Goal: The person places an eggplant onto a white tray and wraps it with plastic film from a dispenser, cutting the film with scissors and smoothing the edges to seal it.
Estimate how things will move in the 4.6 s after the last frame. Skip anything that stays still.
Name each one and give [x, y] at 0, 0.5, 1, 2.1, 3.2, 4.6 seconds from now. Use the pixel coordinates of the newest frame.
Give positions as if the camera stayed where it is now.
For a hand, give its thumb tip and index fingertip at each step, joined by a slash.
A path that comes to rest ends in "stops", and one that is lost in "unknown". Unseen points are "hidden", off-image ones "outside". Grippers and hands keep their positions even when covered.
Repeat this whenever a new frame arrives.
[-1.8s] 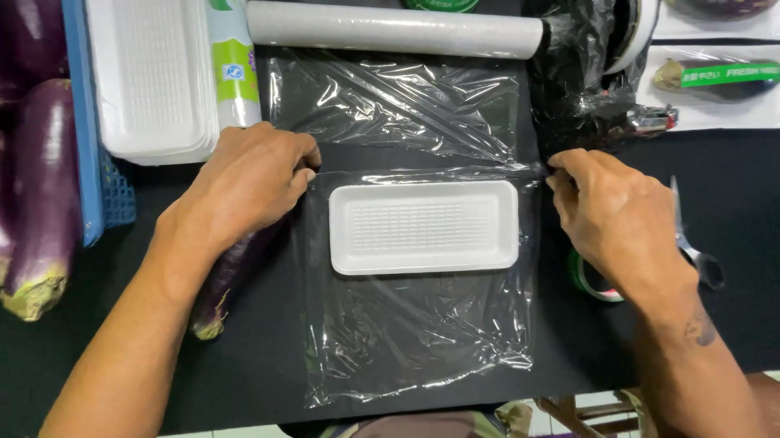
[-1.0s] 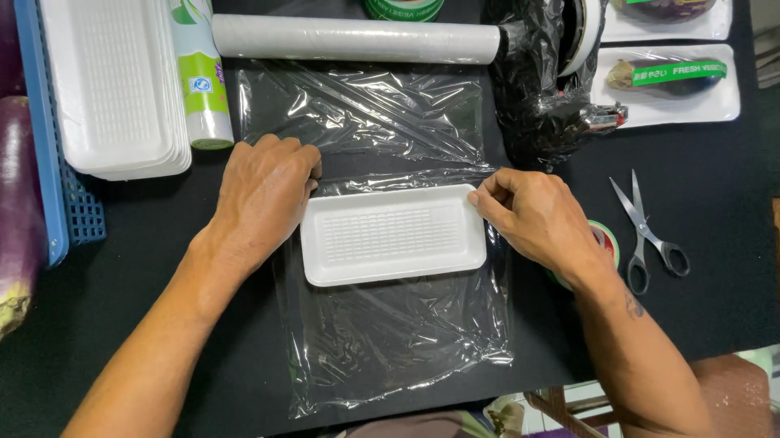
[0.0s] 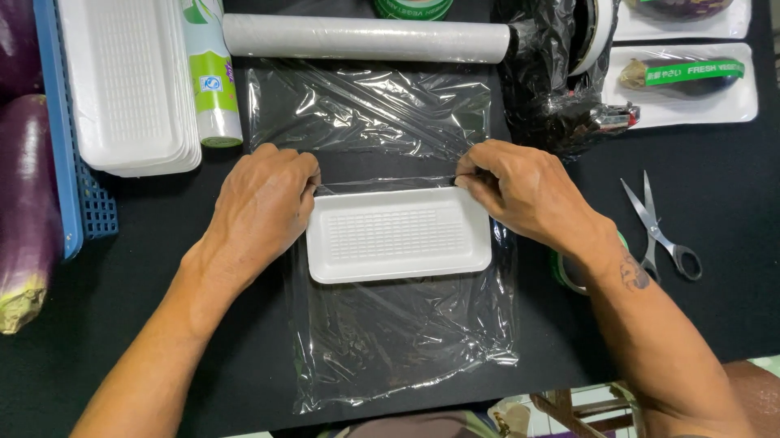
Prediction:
slender purple eggplant: [217, 281] [217, 281] [217, 281] [251, 238] [386, 228] [391, 227]
left hand: [304, 191]/[307, 189] [310, 200]/[319, 195] [321, 215]/[319, 227] [250, 259]/[231, 204] [288, 207]/[300, 201] [253, 225]/[278, 226]
right hand: [470, 185]/[464, 177] [469, 189]/[464, 186] [480, 202]/[473, 209] [503, 206]/[476, 197] [397, 255]/[382, 207] [398, 251]/[399, 205]

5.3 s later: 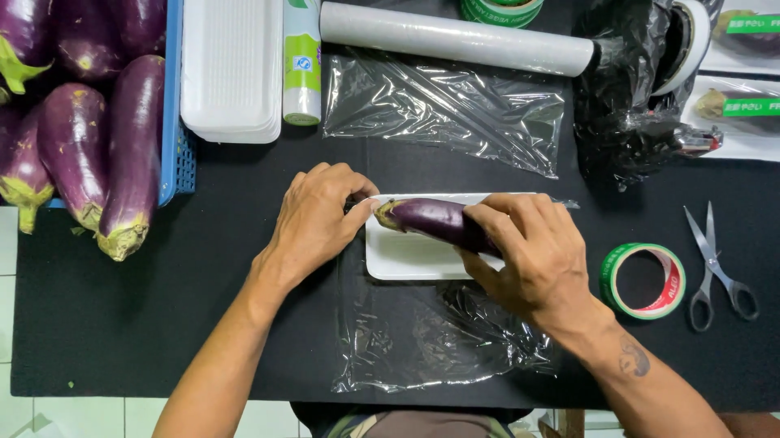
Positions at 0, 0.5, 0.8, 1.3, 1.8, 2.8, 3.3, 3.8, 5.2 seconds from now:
roll of clear plastic film: [456, 39] [456, 39] [456, 39] [456, 39] [456, 39] [456, 39] [456, 39] [456, 39] [450, 64]
left hand: [375, 203]/[374, 201] [399, 215]/[400, 189] [408, 247]/[415, 201] [432, 240]/[442, 205] [339, 209]/[356, 184] [345, 199]/[354, 191] [333, 305]/[336, 291] [367, 261]/[366, 244] [381, 81]/[382, 43]
right hand: [468, 237]/[474, 207] [468, 245]/[458, 224] [534, 246]/[543, 209] [590, 190]/[580, 198] [556, 204]/[559, 182] [569, 218]/[566, 215] [580, 342]/[577, 333] [566, 274]/[571, 262] [545, 74]/[534, 47]

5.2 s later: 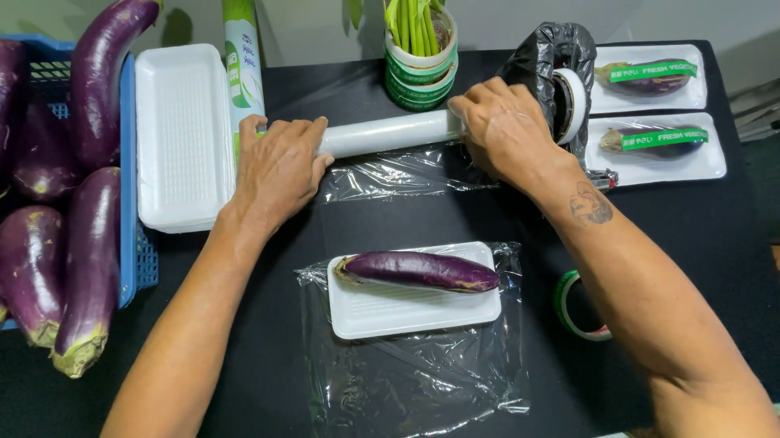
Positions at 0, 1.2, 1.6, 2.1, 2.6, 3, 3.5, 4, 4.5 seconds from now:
clear plastic film sheet: [414, 347] [414, 347] [421, 351] [431, 350] [418, 281] stops
left hand: [326, 156]/[322, 125] outside outside [305, 395]/[310, 395] [300, 255]/[308, 256] [293, 251]/[303, 246] [326, 246]/[324, 231] [356, 263]/[349, 262] [364, 245]/[354, 254]
right hand: [472, 132]/[458, 111] [532, 411]/[533, 408] [564, 419]/[555, 417] [591, 326]/[597, 330] [523, 257]/[524, 241] [508, 242]/[505, 242] [496, 234]/[486, 224] [445, 268]/[457, 276] [446, 253]/[453, 254]

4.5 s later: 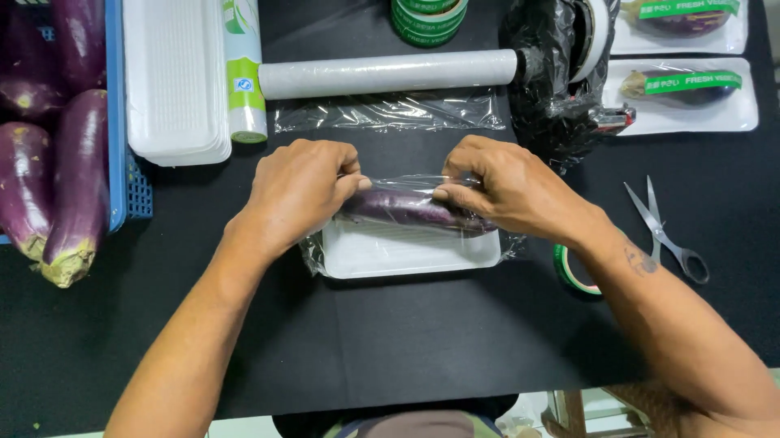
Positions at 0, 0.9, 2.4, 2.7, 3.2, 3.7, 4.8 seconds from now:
white foam tray: [411, 236] [411, 236] [410, 237] [413, 240] [414, 244] [422, 248] [415, 273]
slender purple eggplant: [412, 209] [412, 209] [412, 213] [415, 215] [416, 218] [422, 271] [419, 298]
clear plastic film sheet: [411, 225] [405, 227] [410, 230] [413, 231] [414, 234] [420, 262] [417, 285]
left hand: [358, 180]/[347, 188] [271, 156]/[251, 147] [378, 188]/[364, 200] [372, 183]/[362, 197] [370, 176]/[359, 196] [396, 283]/[380, 277] [396, 307]/[382, 302]
right hand: [442, 189]/[450, 191] [437, 200]/[464, 199] [436, 190]/[443, 195] [438, 190]/[449, 196] [439, 190]/[448, 199] [459, 261]/[470, 264] [457, 272]/[492, 273]

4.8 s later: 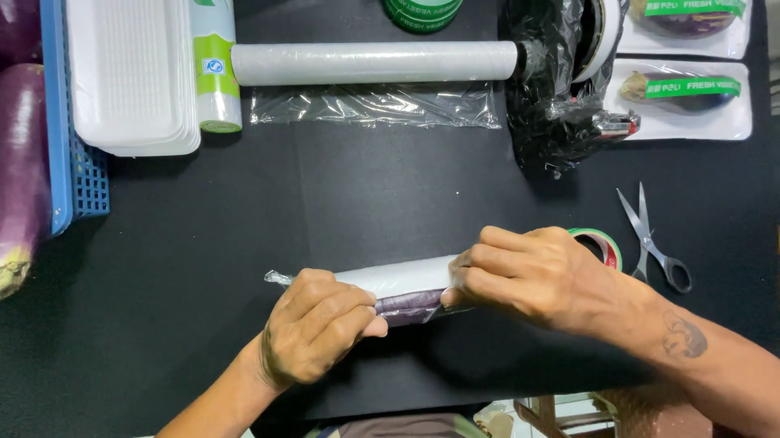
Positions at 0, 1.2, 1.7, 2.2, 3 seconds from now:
white foam tray: [405, 280] [417, 287] [410, 290] stops
slender purple eggplant: [408, 308] [420, 315] [414, 318] [410, 331] [413, 321]
clear plastic film sheet: [406, 293] [417, 299] [411, 304] [408, 312] [409, 305]
left hand: [384, 322]/[369, 315] [391, 314]/[372, 320] [391, 299]/[367, 305] [415, 307]/[346, 317] [402, 332]/[355, 326]
right hand: [451, 286]/[488, 287] [441, 307]/[455, 272] [438, 303]/[448, 286] [434, 315]/[420, 290] [439, 300]/[419, 279]

